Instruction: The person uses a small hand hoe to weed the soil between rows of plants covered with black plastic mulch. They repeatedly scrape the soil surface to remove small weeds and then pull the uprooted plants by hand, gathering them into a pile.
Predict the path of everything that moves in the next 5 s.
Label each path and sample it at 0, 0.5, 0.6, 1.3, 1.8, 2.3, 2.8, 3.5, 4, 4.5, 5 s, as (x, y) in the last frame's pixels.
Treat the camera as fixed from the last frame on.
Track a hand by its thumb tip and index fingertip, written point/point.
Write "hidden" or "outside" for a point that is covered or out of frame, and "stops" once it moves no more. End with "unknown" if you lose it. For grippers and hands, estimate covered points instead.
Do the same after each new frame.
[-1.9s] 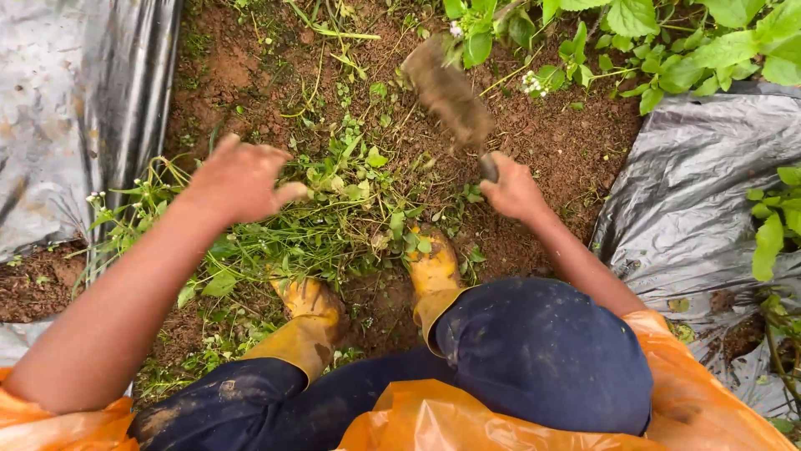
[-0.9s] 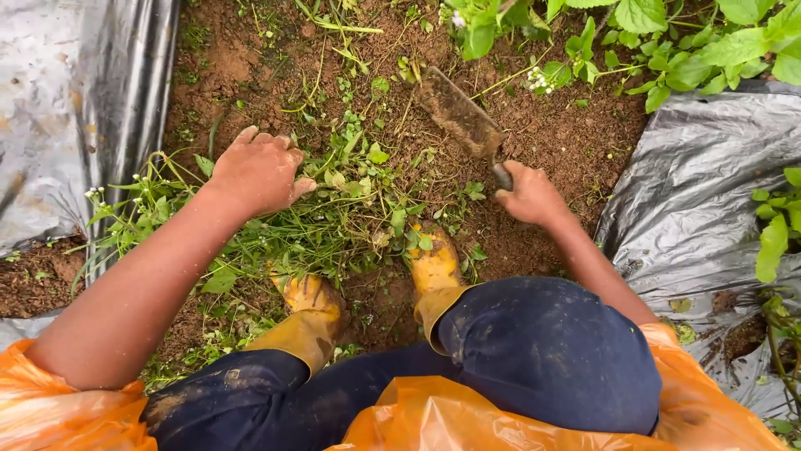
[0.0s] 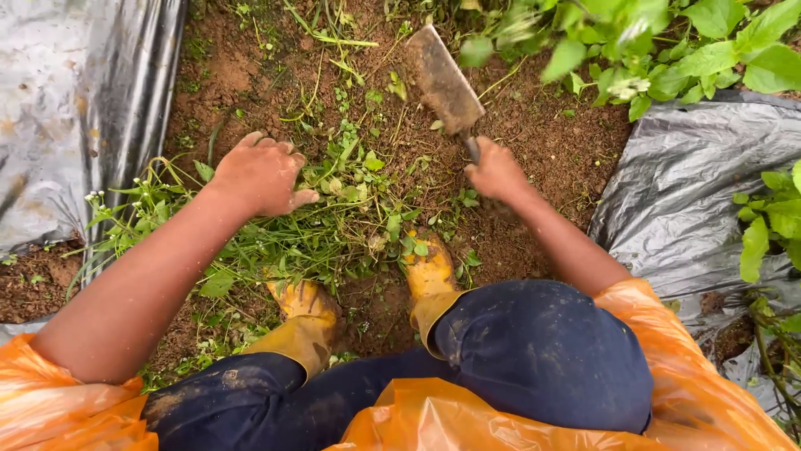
small hand hoe with flat muddy blade: (453, 98) (473, 86) (481, 89) (507, 83) (442, 127) (445, 85) (371, 165) (430, 156) (483, 130) (461, 87) (374, 96)
pile of uprooted green weeds: (300, 228) (300, 228) (300, 228) (300, 228) (300, 228) (300, 228) (308, 225) (278, 217) stops
left hand: (320, 193)/(300, 165) (325, 189)/(295, 156) (327, 188)/(295, 157) (323, 194)/(292, 164) (319, 194)/(290, 164) (318, 192)/(286, 163) (332, 159)/(302, 137) (360, 175)/(328, 103) (357, 186)/(316, 108) (274, 99)/(235, 57) (121, 27)/outside
right hand: (473, 175)/(472, 159) (474, 164)/(476, 144) (463, 169)/(470, 149) (477, 156)/(487, 140) (483, 184)/(478, 176) (461, 165)/(458, 147) (420, 208)/(405, 194) (446, 228)/(442, 216) (483, 200)/(485, 194) (466, 163)/(466, 154) (427, 158)/(424, 148)

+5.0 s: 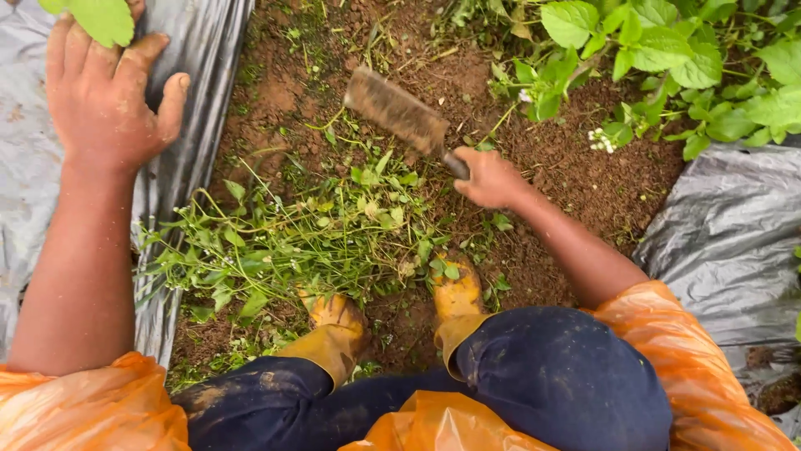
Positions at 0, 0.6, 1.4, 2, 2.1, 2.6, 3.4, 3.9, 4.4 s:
small hand hoe with flat muddy blade: (413, 123) (394, 35) outside outside outside outside outside outside outside
left hand: (183, 69)/(160, 43) (221, 24)/outside (221, 22)/outside (218, 39)/outside (214, 32)/outside (209, 27)/outside (207, 35)/outside (205, 25)/outside (209, 33)/outside
right hand: (462, 187)/(459, 177) (419, 111)/(402, 99) outside outside/(262, 33) (284, 18)/(269, 55) outside/(284, 36) (329, 33)/(307, 67) (329, 30)/(315, 54) (325, 44)/(327, 58)

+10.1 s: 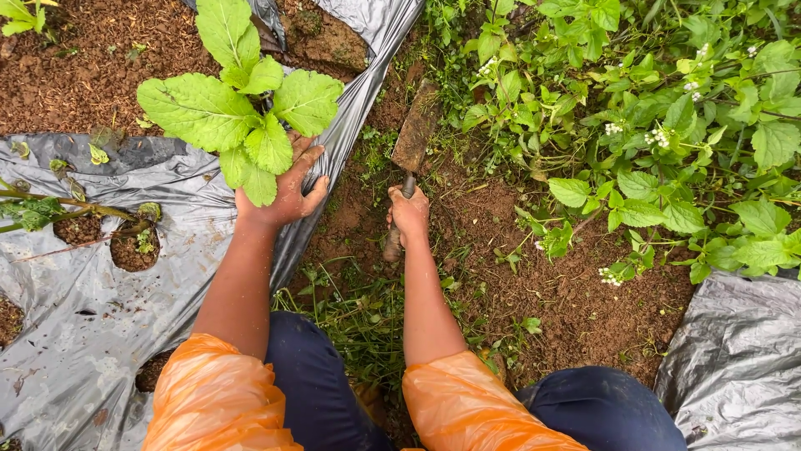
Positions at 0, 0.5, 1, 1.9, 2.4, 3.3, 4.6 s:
left hand: (334, 177)/(311, 125) (329, 179)/(319, 131) (327, 180)/(322, 136) (333, 180)/(324, 136) (333, 180)/(326, 137) (320, 181)/(318, 147) (323, 175)/(323, 139)

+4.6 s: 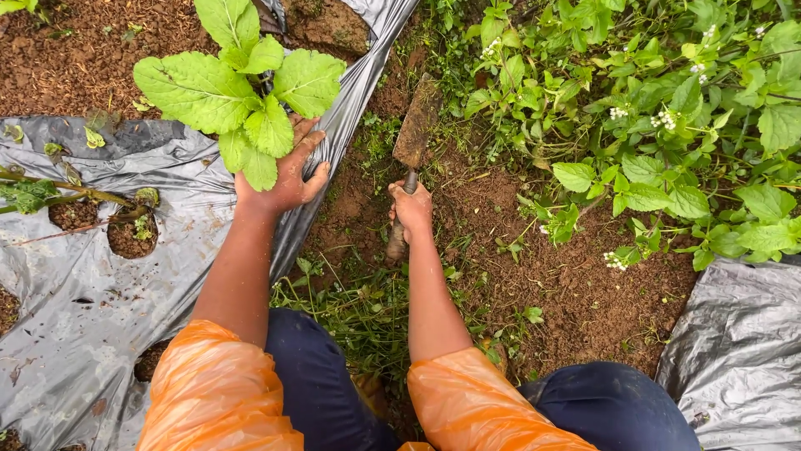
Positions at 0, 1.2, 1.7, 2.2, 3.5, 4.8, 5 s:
small hand hoe with flat muddy blade: (414, 140) (416, 43) (423, 30) (422, 39) (436, 121) (412, 105) (422, 93)
left hand: (326, 164)/(325, 128) (326, 171)/(319, 128) (316, 179)/(322, 137) (320, 170)/(326, 132) stops
right hand: (391, 186)/(395, 186) (429, 71)/(403, 97) (433, 53)/(409, 85) (431, 67)/(408, 92) (430, 146)/(406, 160) (405, 141)/(391, 161) (413, 124)/(398, 144)

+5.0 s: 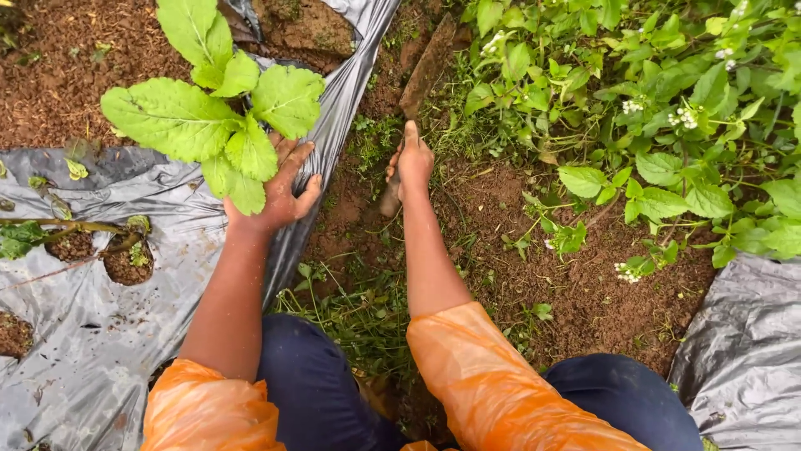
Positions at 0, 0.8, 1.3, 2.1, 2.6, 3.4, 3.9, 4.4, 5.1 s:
small hand hoe with flat muddy blade: (418, 90) (429, 127) (381, 160) (339, 181) (352, 192) (351, 205) (380, 203) (401, 189) (373, 176)
left hand: (313, 177)/(314, 140) (311, 179)/(314, 145) (311, 181)/(312, 151) (315, 179)/(310, 154) (317, 182)/(312, 145) (318, 177)/(299, 126) (321, 180)/(312, 135) (320, 177)/(313, 144) (317, 181)/(313, 147)
right hand: (410, 124)/(396, 146) (417, 158)/(397, 174) (378, 197)/(361, 216) (352, 214)/(337, 240) (359, 228)/(351, 253) (360, 240)/(352, 266) (385, 234)/(372, 260) (401, 216)/(381, 240) (374, 203)/(360, 226)

